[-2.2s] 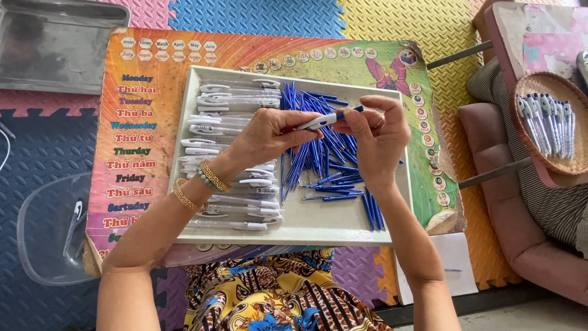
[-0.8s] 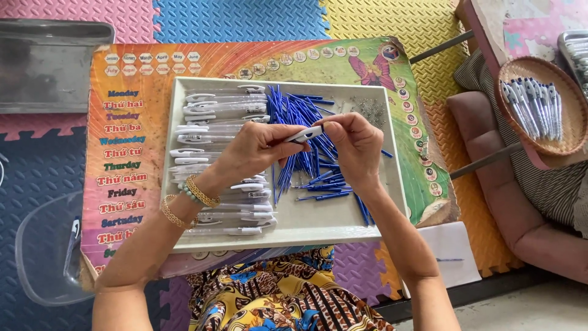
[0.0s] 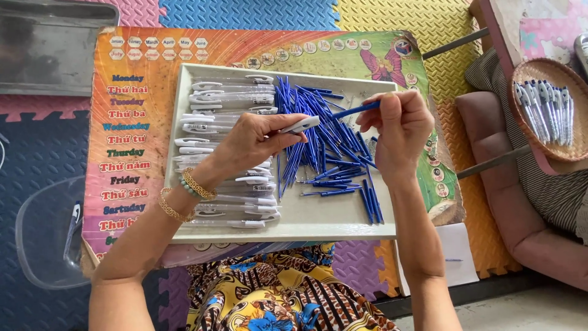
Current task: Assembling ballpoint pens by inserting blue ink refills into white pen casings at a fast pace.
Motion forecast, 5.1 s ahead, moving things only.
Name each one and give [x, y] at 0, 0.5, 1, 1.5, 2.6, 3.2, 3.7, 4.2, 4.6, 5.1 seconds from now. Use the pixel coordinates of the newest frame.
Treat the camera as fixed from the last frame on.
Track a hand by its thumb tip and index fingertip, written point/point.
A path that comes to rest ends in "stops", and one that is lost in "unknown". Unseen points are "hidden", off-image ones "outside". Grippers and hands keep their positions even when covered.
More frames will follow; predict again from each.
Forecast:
white pen casing: [288, 130] [288, 134] [289, 132] [289, 132] [286, 133] [287, 133] [289, 132] [227, 122] [221, 119] [21, 229]
blue pen plunger tube: [356, 109] [342, 115] [341, 112] [340, 115] [336, 116] [325, 118] [317, 120] [181, 162] [101, 187] [23, 211]
left hand: [295, 138]/[306, 114] [295, 141]/[312, 114] [299, 142]/[311, 115] [297, 142]/[310, 115] [294, 144]/[308, 115] [294, 143]/[307, 117] [296, 142]/[308, 117] [251, 126]/[255, 112] [235, 121]/[243, 110] [36, 225]/[14, 207]
right hand: [394, 94]/[384, 104] [372, 102]/[367, 96] [351, 109]/[354, 98] [347, 113]/[350, 107] [344, 114]/[345, 103] [332, 121]/[331, 107] [323, 130]/[316, 111] [308, 149]/[310, 142] [304, 157]/[306, 134] [386, 126]/[396, 116]

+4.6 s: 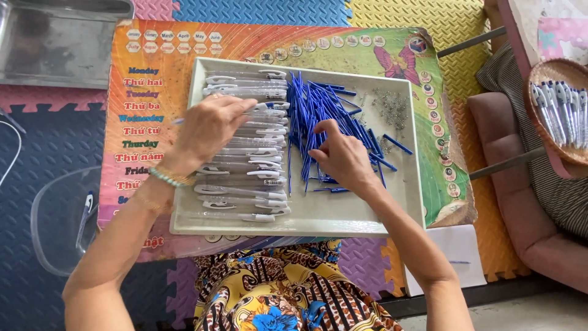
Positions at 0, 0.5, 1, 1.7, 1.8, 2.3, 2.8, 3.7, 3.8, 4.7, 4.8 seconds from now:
white pen casing: [234, 111] [37, 210] hidden hidden hidden hidden hidden hidden hidden hidden hidden
blue pen plunger tube: [114, 173] [40, 192] hidden hidden hidden hidden hidden hidden hidden hidden hidden
thin blue ink refill: hidden [415, 114] [412, 119] [387, 124] [412, 115] [386, 129] [368, 137] [392, 133] [386, 136] [407, 111] [389, 119]
white pen casing: hidden hidden hidden hidden hidden hidden hidden [249, 57] [265, 72] [340, 102] [329, 121]
left hand: [248, 113]/[257, 102] [51, 206]/[31, 188] [151, 111]/[138, 83] [323, 145]/[331, 137] [319, 136]/[326, 128] [314, 130]/[320, 123] [321, 143]/[324, 131] [266, 71]/[262, 59] [274, 78]/[273, 67] [321, 136]/[317, 122] [340, 140]/[342, 98]
right hand: [315, 153]/[318, 130] [400, 125]/[412, 116] [407, 124]/[409, 119] [357, 130]/[354, 138] [408, 108]/[382, 113] [392, 126]/[383, 120] [362, 135]/[347, 133] [384, 135]/[376, 121] [376, 136]/[368, 121] [393, 105]/[379, 101] [365, 116]/[358, 111]

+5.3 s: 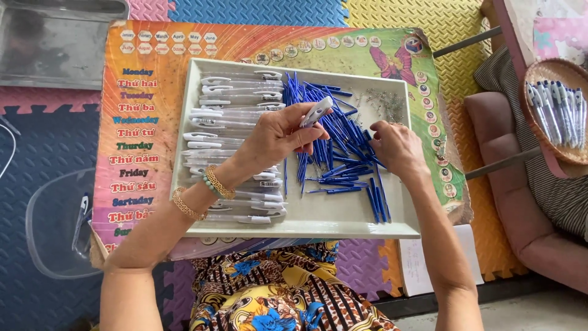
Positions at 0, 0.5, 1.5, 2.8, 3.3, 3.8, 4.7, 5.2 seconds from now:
white pen casing: [306, 123] [299, 124] [304, 128] [295, 145] [295, 142] [297, 137] [44, 139] [88, 218]
blue pen plunger tube: [369, 136] [367, 123] [342, 130] [350, 125] [347, 124] [342, 120] [43, 98] [89, 196]
left hand: [317, 131]/[327, 104] [314, 132]/[320, 120] [323, 141]/[326, 131] [306, 154]/[313, 132] [306, 151]/[313, 129] [308, 147]/[313, 125] [50, 138]/[46, 119] [92, 205]/[69, 189]
right hand: [374, 142]/[373, 129] [364, 127]/[363, 120] [339, 137]/[336, 127] [356, 121]/[356, 112] [349, 122]/[346, 115] [342, 123]/[348, 104] [347, 137]/[345, 126] [329, 143]/[329, 124]

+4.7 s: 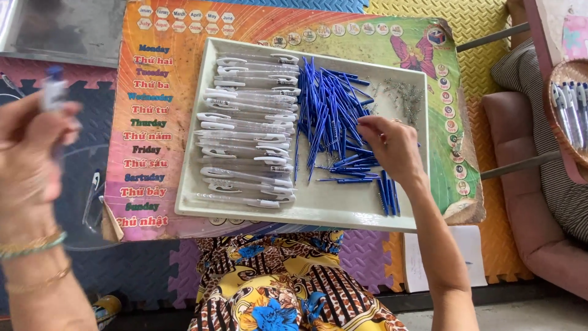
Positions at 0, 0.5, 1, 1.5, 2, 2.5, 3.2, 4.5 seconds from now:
white pen casing: [55, 115] [96, 197] hidden hidden hidden hidden hidden hidden
blue pen plunger tube: [55, 74] [97, 176] hidden hidden hidden hidden hidden hidden
thin blue ink refill: hidden hidden [366, 104] [381, 110] [416, 115] [406, 117] [391, 121] [354, 97]
left hand: [61, 115]/[58, 95] [100, 185]/[78, 168] [265, 121]/[272, 122] [335, 132]/[338, 125] [345, 126]/[346, 126] [346, 126]/[355, 122] [256, 84]/[260, 70] [319, 121]/[334, 94]
right hand: [360, 131]/[359, 120] [340, 137]/[342, 116] [364, 124]/[366, 116] [375, 129]/[379, 121] [401, 121]/[400, 113] [387, 121]/[391, 113] [370, 128]/[373, 122] [380, 99]/[399, 52]

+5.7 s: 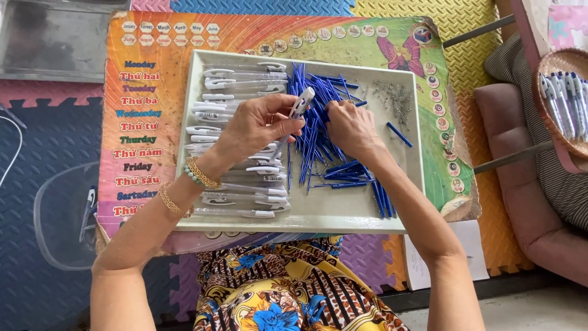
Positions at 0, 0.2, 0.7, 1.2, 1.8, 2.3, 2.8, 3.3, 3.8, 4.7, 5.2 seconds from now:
white pen casing: [292, 120] [291, 121] [296, 125] [297, 127] [299, 127] [298, 121] [244, 100] [80, 214] [91, 214] stops
blue pen plunger tube: hidden hidden [364, 98] [352, 105] [347, 108] [340, 98] [266, 95] [74, 200] [93, 195] stops
left hand: [301, 124]/[304, 103] [300, 127]/[304, 104] [305, 133]/[312, 109] [305, 135]/[314, 111] [305, 135]/[314, 111] [305, 131]/[311, 107] [263, 112]/[269, 92] [82, 212]/[66, 193] [107, 222]/[101, 214] [110, 215]/[105, 204] [113, 221]/[96, 197]
right hand: [330, 124]/[332, 113] [331, 125]/[334, 115] [380, 92]/[372, 86] [358, 99]/[352, 95] [349, 105]/[347, 106] [348, 102]/[358, 75] [353, 101]/[363, 66] [395, 134]/[401, 119] [400, 139]/[403, 127] [400, 134]/[403, 128] [398, 135]/[400, 125]

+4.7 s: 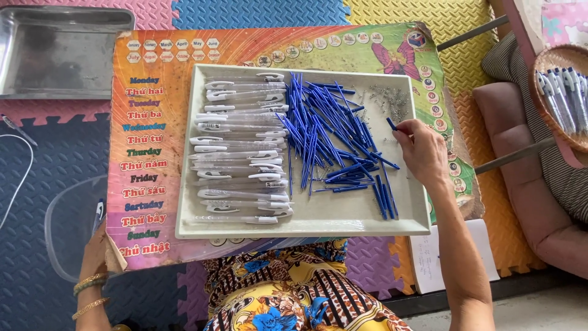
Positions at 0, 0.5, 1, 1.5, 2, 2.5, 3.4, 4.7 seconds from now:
blue pen plunger tube: [394, 129] [393, 129] [311, 142] [295, 132] [289, 139] [306, 156] [308, 119] [317, 207]
thin blue ink refill: hidden hidden hidden hidden hidden hidden [386, 93] [363, 109]
left hand: [117, 225]/[112, 215] [120, 232]/[103, 209] [256, 161]/[256, 126] [284, 130]/[293, 127] [286, 136]/[290, 118] [307, 167]/[317, 151] [307, 121]/[316, 113] [255, 107]/[258, 100]
right hand: [396, 135]/[399, 129] [394, 135]/[396, 126] [319, 145]/[318, 139] [338, 108]/[343, 103] [339, 116]/[344, 114] [343, 110]/[343, 103] [374, 101]/[365, 90] [353, 113]/[348, 111]

